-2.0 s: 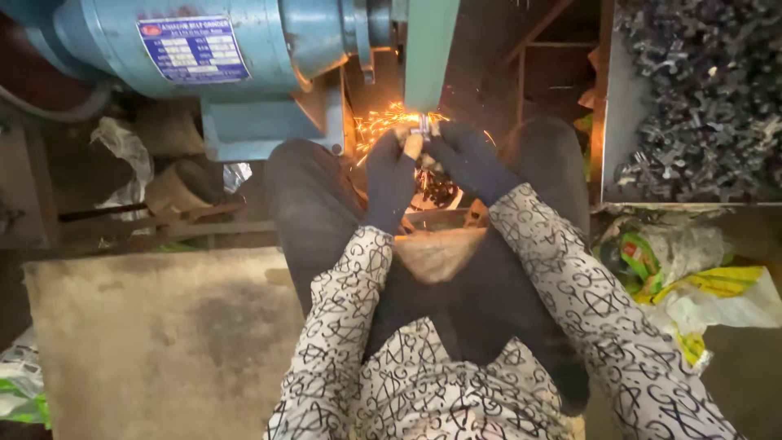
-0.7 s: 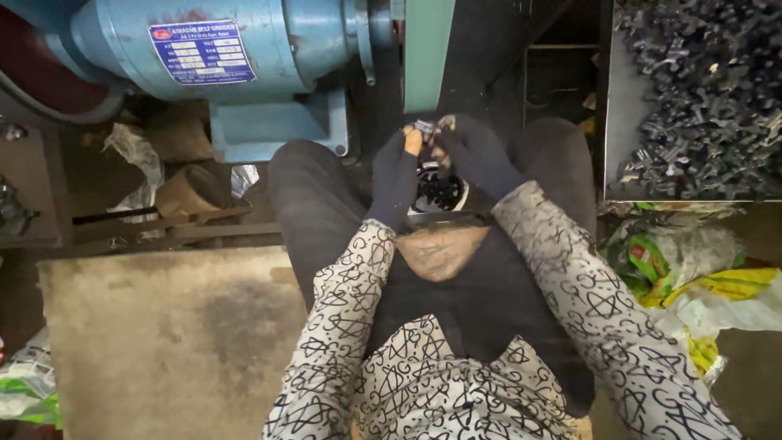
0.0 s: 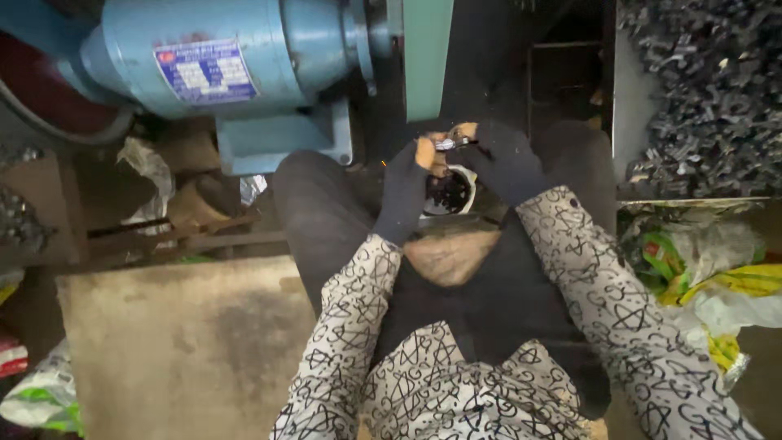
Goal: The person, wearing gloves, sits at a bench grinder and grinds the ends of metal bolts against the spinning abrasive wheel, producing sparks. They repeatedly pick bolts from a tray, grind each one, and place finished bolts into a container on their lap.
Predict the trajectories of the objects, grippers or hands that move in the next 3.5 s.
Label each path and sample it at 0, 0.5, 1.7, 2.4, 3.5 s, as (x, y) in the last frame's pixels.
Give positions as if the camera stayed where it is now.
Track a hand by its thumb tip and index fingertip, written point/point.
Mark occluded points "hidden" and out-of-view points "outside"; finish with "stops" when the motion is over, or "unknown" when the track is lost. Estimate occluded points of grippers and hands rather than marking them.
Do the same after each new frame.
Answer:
small forked metal part: (450, 143) (431, 125) hidden hidden hidden
small forked metal part: hidden hidden (428, 165) (423, 132) (436, 139)
left hand: (427, 147)/(441, 145) (419, 135)/(417, 131) (412, 144)/(419, 139) (414, 143)/(421, 140) (429, 142)/(436, 136)
right hand: (458, 153)/(459, 135) (438, 133)/(434, 138) (447, 172)/(450, 166) (429, 145)/(424, 152) (444, 154)/(443, 154)

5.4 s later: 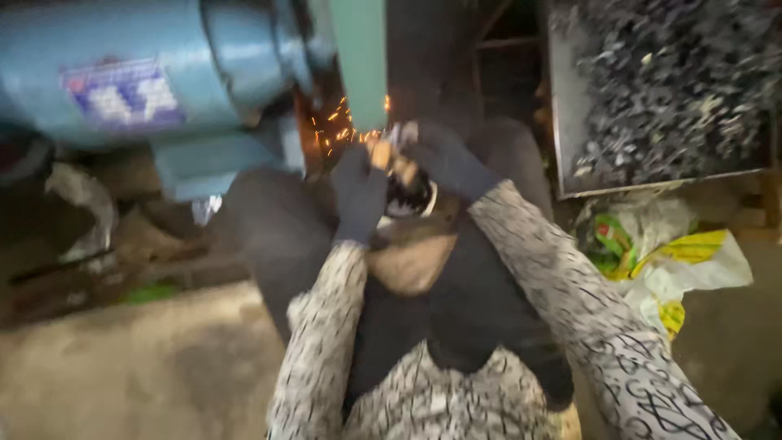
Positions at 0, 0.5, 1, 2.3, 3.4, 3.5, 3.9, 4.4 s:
small forked metal part: hidden hidden hidden (381, 145) (376, 135) (379, 135) (402, 144) (382, 134)
left hand: (384, 150)/(382, 149) (423, 202)/(412, 184) (414, 170)/(412, 155) (372, 156)/(376, 149) (369, 142)/(377, 152) (374, 143)/(380, 156) (389, 150)/(389, 147) (370, 150)/(367, 141)
right hand: (413, 144)/(405, 141) (551, 65)/(561, 54) (520, 73)/(531, 79) (385, 161)/(384, 165) (387, 138)/(394, 144) (393, 140)/(395, 146) (414, 149)/(406, 143) (391, 145)/(384, 147)

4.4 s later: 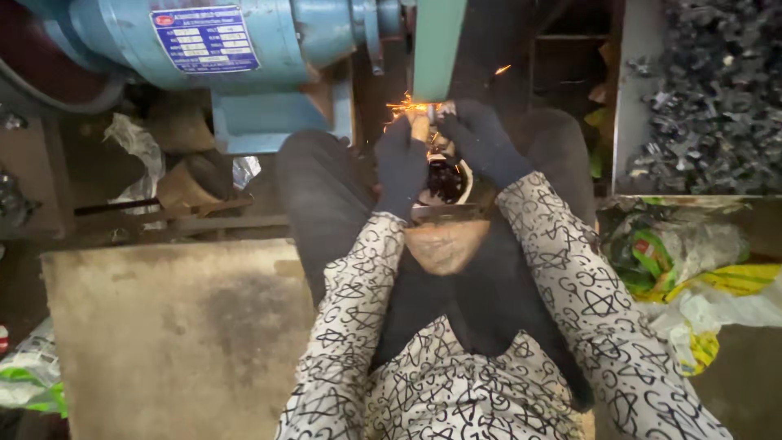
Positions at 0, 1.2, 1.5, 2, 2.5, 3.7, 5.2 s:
small forked metal part: hidden hidden hidden (429, 116) (442, 112) (448, 116) hidden
left hand: (421, 126)/(419, 118) (450, 137)/(461, 139) (422, 139)/(431, 125) (423, 124)/(425, 124) (435, 129)/(436, 128) (435, 127)/(433, 125) (470, 190)/(461, 174)
right hand: (443, 123)/(435, 125) (500, 124)/(490, 103) (431, 163)/(427, 169) (431, 127)/(429, 135) (449, 124)/(438, 124) (463, 122)/(458, 122) (649, 96)/(674, 78)

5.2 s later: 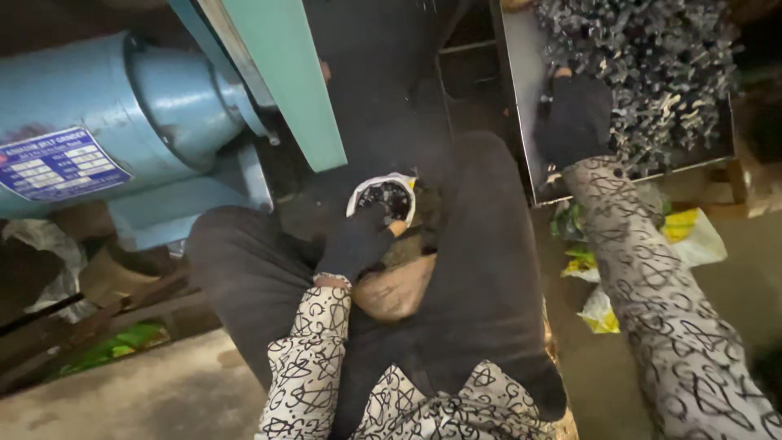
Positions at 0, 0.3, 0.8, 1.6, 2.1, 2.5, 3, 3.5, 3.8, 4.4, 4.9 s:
small forked metal part: hidden (381, 162) (350, 202) (346, 167) (348, 176) (338, 161) (371, 170) (343, 161) (355, 159) hidden hidden
left hand: (399, 224)/(388, 208) (344, 179)/(370, 176) (338, 194)/(340, 184) (341, 180)/(347, 175) (346, 182)/(350, 168) (332, 173)/(340, 170) (352, 178)/(354, 166) (331, 175)/(332, 170) (344, 176)/(341, 174) (400, 219)/(389, 207) (331, 181)/(339, 170)
right hand: (541, 99)/(558, 80) (398, 159)/(391, 147) (349, 217)/(347, 225) (356, 181)/(344, 176) (364, 181)/(360, 177) (354, 165)/(353, 169) (381, 172)/(376, 163) (347, 171)/(347, 182) (362, 163)/(356, 165) (530, 54)/(543, 47) (377, 189)/(373, 192)

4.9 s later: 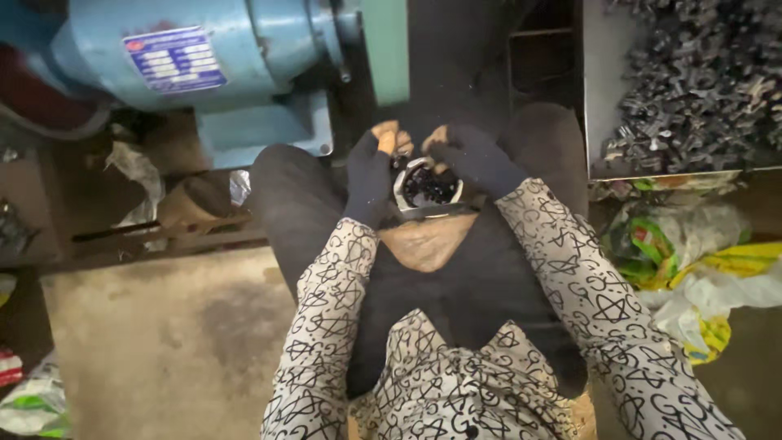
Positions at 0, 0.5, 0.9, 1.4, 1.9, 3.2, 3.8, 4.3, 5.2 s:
small forked metal part: hidden (402, 117) (406, 124) (417, 112) (406, 113) (411, 116) (432, 176) hidden hidden
left hand: (392, 132)/(400, 125) (394, 129)/(399, 124) (398, 133)/(405, 130) (409, 129)/(412, 129) (394, 125)/(402, 124) (394, 131)/(397, 125) (440, 186)/(430, 175) (443, 174)/(435, 161) (389, 127)/(401, 120)
right hand: (434, 146)/(429, 149) (407, 131)/(399, 135) (410, 137)/(410, 139) (424, 129)/(412, 121) (415, 121)/(409, 122) (416, 123)/(413, 129) (617, 48)/(620, 37) (610, 63)/(612, 61) (404, 148)/(398, 155)

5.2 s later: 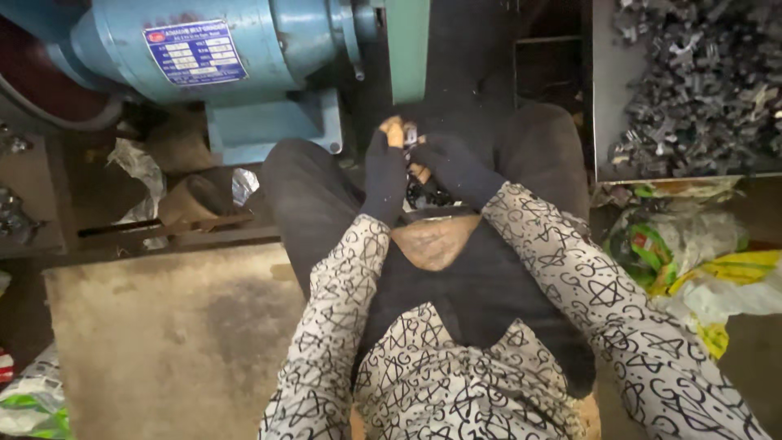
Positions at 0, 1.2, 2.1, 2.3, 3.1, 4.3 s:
small forked metal part: (411, 133) (426, 120) (420, 119) (429, 117) (419, 129) hidden
left hand: (401, 127)/(412, 121) (418, 131)/(424, 124) (412, 127)/(419, 128) (421, 127)/(427, 133) (404, 136)/(402, 122) (454, 165)/(455, 160)
right hand: (415, 149)/(408, 156) (436, 132)/(431, 129) (433, 123)/(440, 131) (438, 119)/(436, 123) (428, 136)/(421, 141) (594, 45)/(607, 29)

